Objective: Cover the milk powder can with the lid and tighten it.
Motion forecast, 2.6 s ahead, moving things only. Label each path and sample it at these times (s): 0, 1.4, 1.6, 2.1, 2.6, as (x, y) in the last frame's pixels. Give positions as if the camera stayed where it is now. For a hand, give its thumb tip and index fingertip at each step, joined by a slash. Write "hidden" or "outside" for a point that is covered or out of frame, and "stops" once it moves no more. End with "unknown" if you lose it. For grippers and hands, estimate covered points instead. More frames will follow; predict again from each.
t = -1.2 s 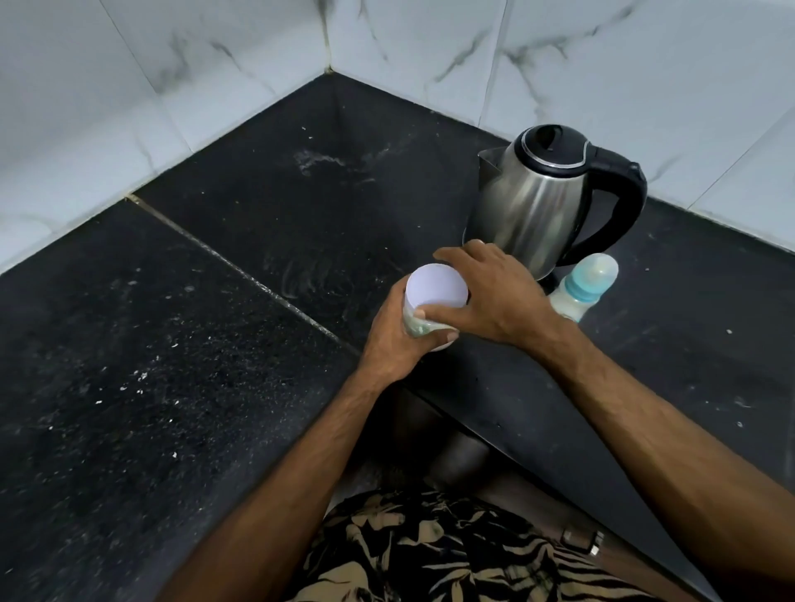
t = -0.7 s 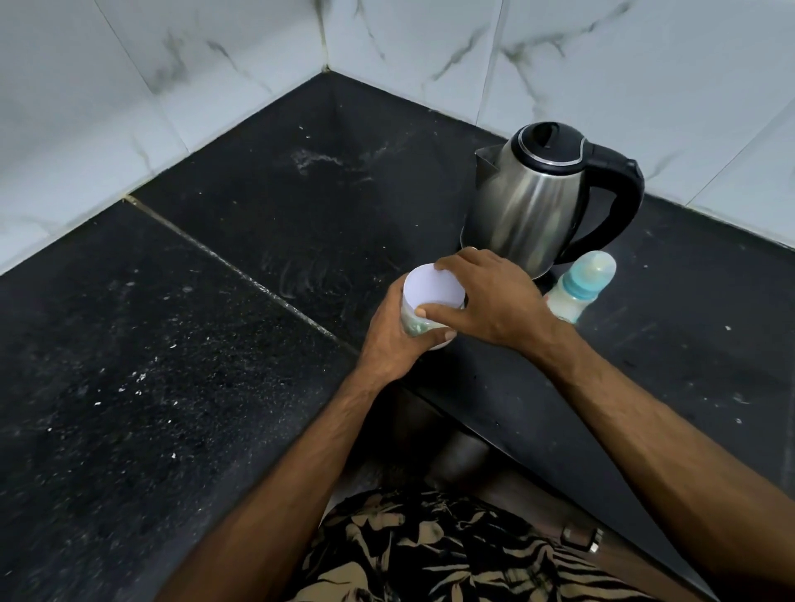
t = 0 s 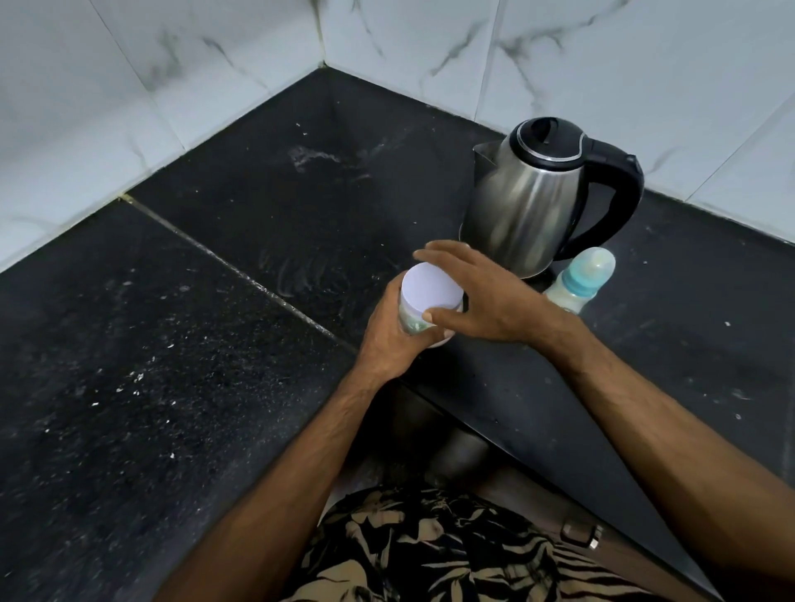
right hand: (426, 315)/(419, 253) (415, 317)/(417, 252) (425, 323)/(409, 266) (412, 317)/(409, 254) (418, 319)/(398, 272)

